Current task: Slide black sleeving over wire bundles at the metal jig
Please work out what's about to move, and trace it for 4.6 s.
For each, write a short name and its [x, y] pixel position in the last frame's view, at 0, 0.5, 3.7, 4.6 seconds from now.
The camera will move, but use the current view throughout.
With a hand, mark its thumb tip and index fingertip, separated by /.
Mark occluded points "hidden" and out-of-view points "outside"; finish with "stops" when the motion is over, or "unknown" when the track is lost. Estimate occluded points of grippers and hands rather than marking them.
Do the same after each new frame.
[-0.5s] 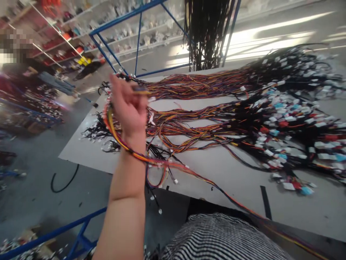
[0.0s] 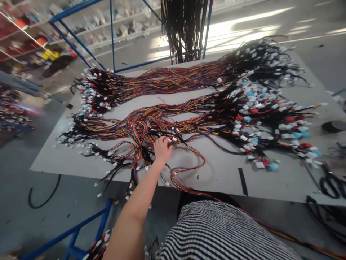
multicolored wire harness with connectors: [187, 172] [205, 173] outside outside
left hand: [172, 146]/[171, 139] [166, 139]/[162, 141] outside outside

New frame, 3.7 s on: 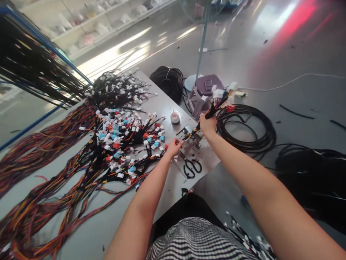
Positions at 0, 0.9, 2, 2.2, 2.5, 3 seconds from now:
thin metal hex key: [179, 168] hidden [196, 159] [190, 147] [187, 145] [186, 146]
left hand: [184, 141]/[181, 143] [185, 140]/[186, 139] [185, 139]/[185, 142] [185, 139]/[185, 142] [183, 136]/[183, 145] unknown
right hand: [201, 114]/[200, 118] [175, 168]/[173, 166] [200, 161]/[197, 160] [195, 151]/[193, 155] [193, 140]/[191, 144] [186, 146]/[187, 146]

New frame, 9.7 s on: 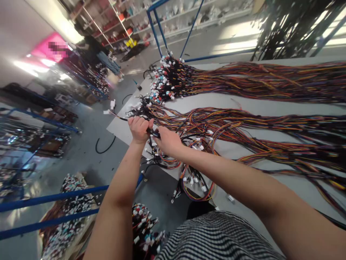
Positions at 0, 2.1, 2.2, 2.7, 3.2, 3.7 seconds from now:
black sleeving tube: [330, 217] outside outside hidden hidden hidden

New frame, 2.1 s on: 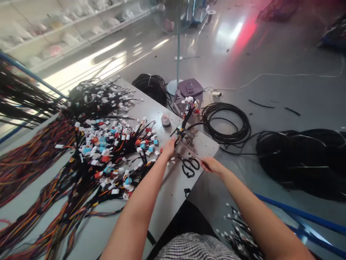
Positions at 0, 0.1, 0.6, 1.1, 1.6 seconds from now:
black sleeving tube: [153, 241] [152, 236] [154, 227] [154, 218] hidden
left hand: [174, 137]/[178, 143] [177, 134]/[181, 140] [182, 132]/[181, 140] [181, 136]/[179, 146] unknown
right hand: [199, 159]/[200, 165] [202, 167]/[203, 175] [191, 127]/[192, 131] [183, 125]/[184, 124] [190, 147]/[193, 145]

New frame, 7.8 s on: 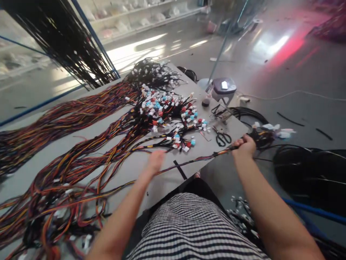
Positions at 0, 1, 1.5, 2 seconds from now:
multicolored wire harness with connectors: [192, 160] [218, 111] stops
left hand: [160, 153]/[168, 154] [215, 113]/[212, 118] [219, 113]/[217, 115] [217, 113]/[216, 113]
right hand: [242, 136]/[245, 139] [231, 98]/[230, 96] [214, 124]/[213, 125] [206, 138]/[205, 138]

